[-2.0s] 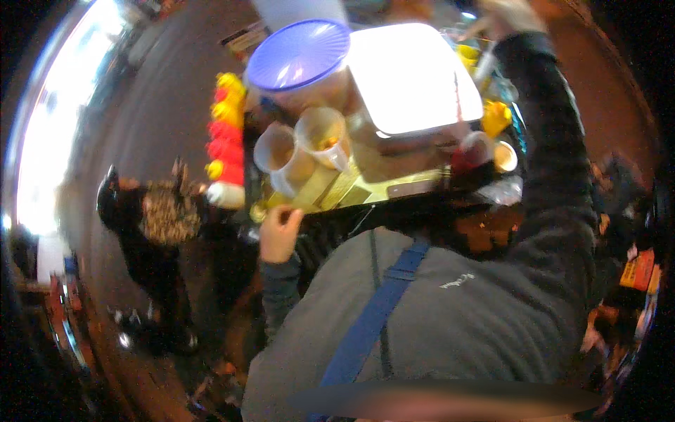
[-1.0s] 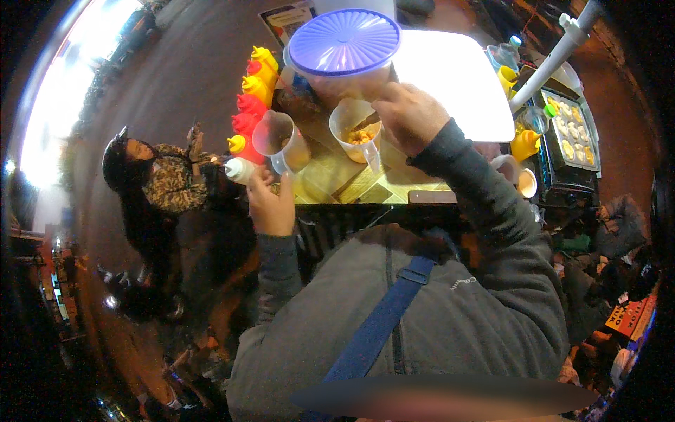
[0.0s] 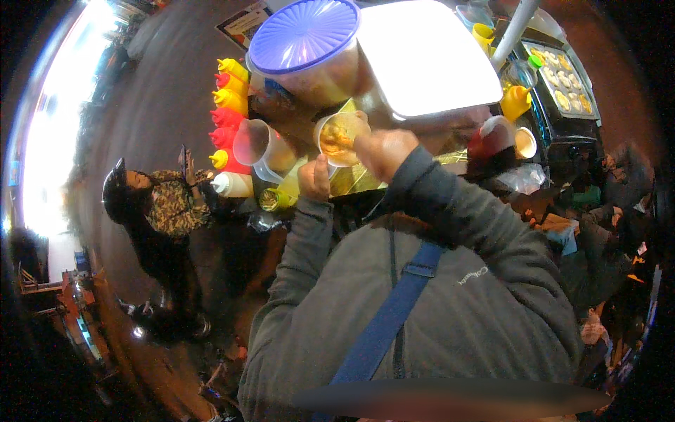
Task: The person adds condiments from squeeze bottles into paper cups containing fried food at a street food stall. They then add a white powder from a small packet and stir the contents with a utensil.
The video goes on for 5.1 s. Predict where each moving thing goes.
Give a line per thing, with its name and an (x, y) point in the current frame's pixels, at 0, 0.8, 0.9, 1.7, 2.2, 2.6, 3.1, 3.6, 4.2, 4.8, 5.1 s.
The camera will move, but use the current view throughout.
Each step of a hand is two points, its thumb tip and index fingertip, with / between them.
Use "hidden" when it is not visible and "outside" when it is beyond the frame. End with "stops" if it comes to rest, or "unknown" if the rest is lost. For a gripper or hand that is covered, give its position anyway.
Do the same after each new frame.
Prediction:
long stirring utensil: (347, 141) (361, 138) (361, 139) (358, 141) (356, 141) (354, 141) (351, 141) (348, 143) (349, 141) stops
left hand: (321, 155)/(330, 167) (338, 147)/(337, 162) (334, 145)/(336, 160) (330, 140)/(332, 157) (326, 138)/(324, 155) (323, 141)/(321, 152) (317, 142)/(317, 159) (319, 147)/(319, 155) (321, 139)/(321, 158) (327, 140)/(326, 159) (329, 141)/(325, 157)
right hand: (367, 153)/(366, 148) (379, 144)/(380, 139) (377, 139)/(379, 135) (375, 143)/(374, 140) (359, 136)/(352, 129) (359, 141)/(358, 134) (368, 147)/(370, 147) (367, 145)/(369, 140) (368, 145)/(370, 141) (370, 142)/(367, 137) (371, 142)/(366, 136)

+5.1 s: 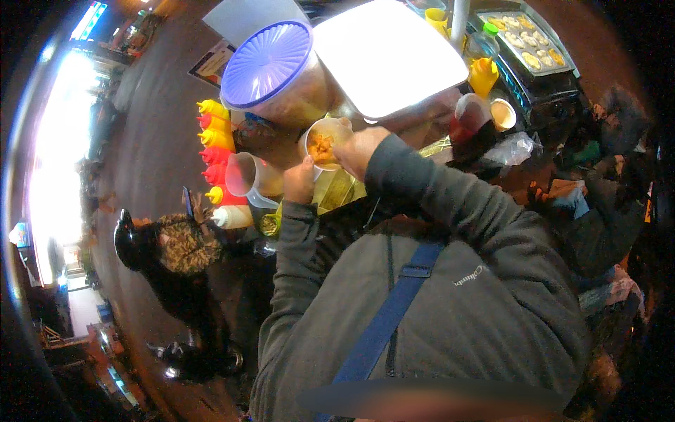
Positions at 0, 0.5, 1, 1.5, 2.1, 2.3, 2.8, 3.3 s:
translucent plastic mixing jug: (325, 142) (331, 139) (320, 140) (327, 138) (327, 138) (326, 136) (318, 134) (307, 141)
long stirring utensil: (331, 151) (336, 145) hidden hidden (336, 144) (332, 140) (334, 130) (334, 130)
left hand: (312, 159)/(313, 174) (317, 157)/(317, 165) (304, 156)/(306, 161) (310, 152)/(311, 172) (311, 151)/(310, 170) (306, 148)/(310, 167) (296, 150)/(306, 167) (285, 158)/(293, 161)
right hand: (351, 151)/(345, 146) (350, 152)/(353, 149) (339, 141)/(335, 134) (348, 153)/(345, 145) (349, 145)/(346, 140) (349, 143)/(348, 137) (495, 55)/(503, 43) (466, 59)/(476, 32)

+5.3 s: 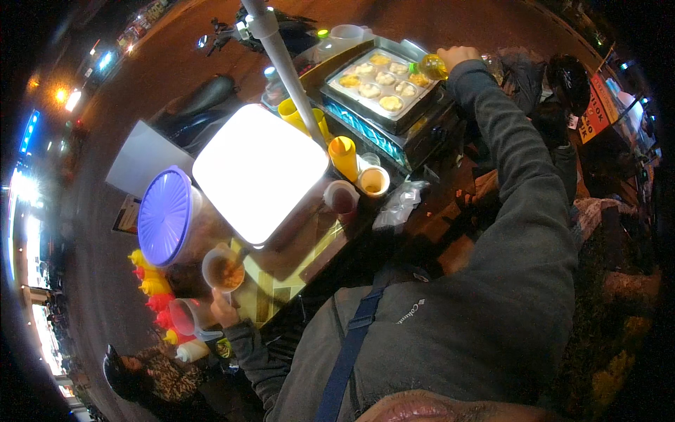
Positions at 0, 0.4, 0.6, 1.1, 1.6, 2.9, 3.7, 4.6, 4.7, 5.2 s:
translucent plastic mixing jug: (224, 268) (222, 265) (222, 265) (220, 266) (219, 266) (220, 264) (220, 266) (232, 265) (233, 266) (235, 260)
oil bottle with green cap: (432, 68) (425, 69) (418, 70) (419, 56) (450, 59) (447, 81) (335, 90) (337, 113) stops
left hand: (224, 294)/(211, 286) (222, 293)/(209, 285) (221, 293)/(208, 285) (220, 293)/(207, 285) (216, 293)/(204, 283) (220, 288)/(207, 280) (213, 285)/(231, 291) (232, 280)/(242, 291) (232, 280)/(242, 291) (232, 277)/(241, 280)
right hand: (447, 59)/(444, 52) (443, 64)/(437, 56) (436, 65)/(428, 57) (435, 49)/(431, 42) (464, 53)/(462, 47) (454, 102)/(456, 71) (334, 112)/(333, 78) (257, 267)/(257, 263) (257, 261)/(257, 256) (254, 253)/(256, 246)

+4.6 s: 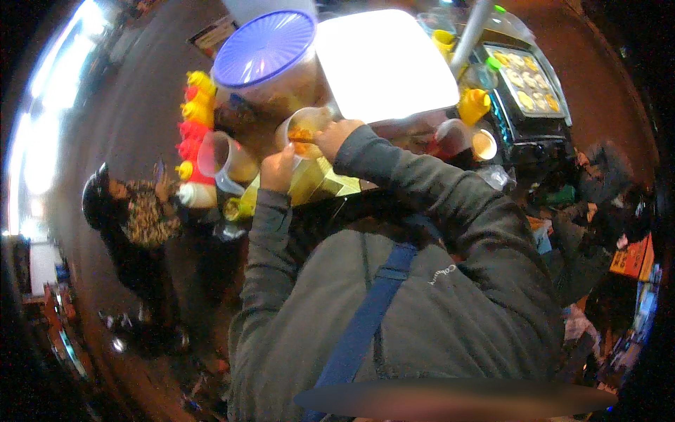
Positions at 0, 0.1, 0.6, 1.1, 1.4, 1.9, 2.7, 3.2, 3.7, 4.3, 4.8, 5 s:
translucent plastic mixing jug: (305, 132) (305, 133) (312, 129) (313, 117) stops
long stirring utensil: (307, 139) (312, 124) (317, 130) (242, 109) hidden hidden hidden hidden hidden hidden hidden hidden
small clear plastic bag: hidden hidden hidden hidden hidden hidden hidden hidden (385, 201) (361, 184) (357, 181) (366, 182)
white paper cup: (482, 145) (482, 145) (482, 145) (482, 145) (482, 145) (482, 145) (482, 145) (482, 145) (482, 145) (481, 143) (505, 134) (471, 132)
left hand: (291, 147)/(288, 165) (291, 148)/(288, 165) (293, 144)/(296, 154) (289, 125)/(307, 130) (282, 183)/(285, 182) (271, 235)/(270, 234) (317, 212)/(316, 211) (331, 208)/(330, 203) (381, 196)/(377, 170) (355, 172)/(359, 173) (346, 173)/(350, 171) (347, 180)/(353, 172)
right hand: (331, 148)/(331, 145) (333, 143)/(334, 139) (339, 132)/(343, 128) (269, 90)/(274, 79) (223, 145)/(222, 139) (267, 114)/(259, 96) (464, 132)/(472, 118) (486, 121)/(489, 118) (397, 185)/(399, 180) (478, 152)/(486, 127) (499, 141)/(510, 116) (492, 130)/(486, 103)

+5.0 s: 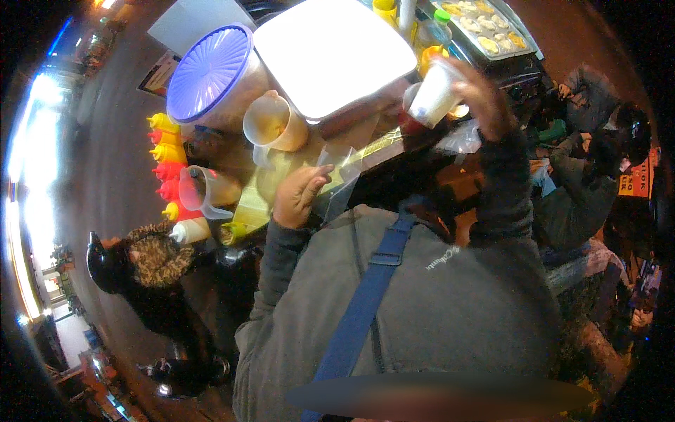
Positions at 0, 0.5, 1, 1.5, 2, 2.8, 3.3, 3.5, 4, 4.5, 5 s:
translucent plastic mixing jug: (275, 123) (275, 123) (275, 123) (275, 123) (284, 155) (242, 111) (244, 97) (243, 95) (248, 91) (272, 116) (302, 167)
small clear plastic bag: (343, 174) (330, 195) (317, 206) (265, 224) (265, 223) hidden hidden hidden hidden (284, 169) (260, 179)
white paper cup: (436, 94) (329, 144) (310, 156) (256, 206) (259, 209) (283, 145) (288, 146) (288, 144) (288, 143) (272, 150) (251, 163)
left hand: (323, 178)/(327, 168) (316, 183)/(317, 172) (306, 188)/(305, 178) (280, 218)/(260, 194) (280, 212)/(258, 198) (305, 148)/(279, 132) (305, 146)/(278, 133) (306, 145)/(279, 131) (305, 144)/(281, 133) (298, 150)/(261, 136) (274, 156)/(240, 152)
right hand: (456, 85)/(444, 58) (338, 138)/(315, 113) (317, 153)/(293, 130) (283, 162)/(283, 157) (293, 135)/(298, 131) (242, 152)/(240, 133) (252, 152)/(242, 143) (253, 150)/(245, 145) (255, 151)/(245, 147) (267, 116)/(280, 95) (328, 172)/(335, 157)

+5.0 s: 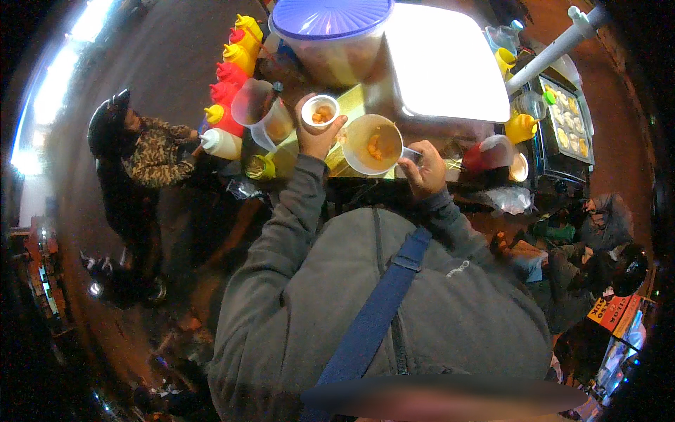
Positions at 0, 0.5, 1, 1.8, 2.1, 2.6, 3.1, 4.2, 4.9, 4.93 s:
translucent plastic mixing jug: (373, 145) (374, 153) (387, 74) (368, 69) (364, 80) (374, 72) (339, 90) stops
small clear plastic bag: (319, 133) (320, 133) hidden hidden hidden (328, 150) (325, 155) (354, 149) (356, 132) (356, 132)
white paper cup: (320, 113) (321, 112) (359, 121) (359, 115) (360, 116) (326, 127) (325, 134) (364, 123) (546, 161) (548, 165)
left hand: (345, 119)/(314, 97) (344, 121)/(328, 109) (380, 136)/(365, 108) (378, 137)/(380, 114) (372, 136)/(380, 119) (349, 136)/(324, 113) (347, 145)/(322, 120) (375, 134)/(366, 116) (360, 127)/(354, 116) (359, 128)/(353, 117)
right hand: (394, 162)/(405, 153) (399, 176)/(408, 162) (401, 133)/(406, 122) (404, 129)/(393, 123) (401, 129)/(390, 125) (418, 88)/(411, 90) (360, 93)/(366, 91) (363, 139)/(370, 98) (535, 160)/(563, 154) (537, 164)/(563, 159)

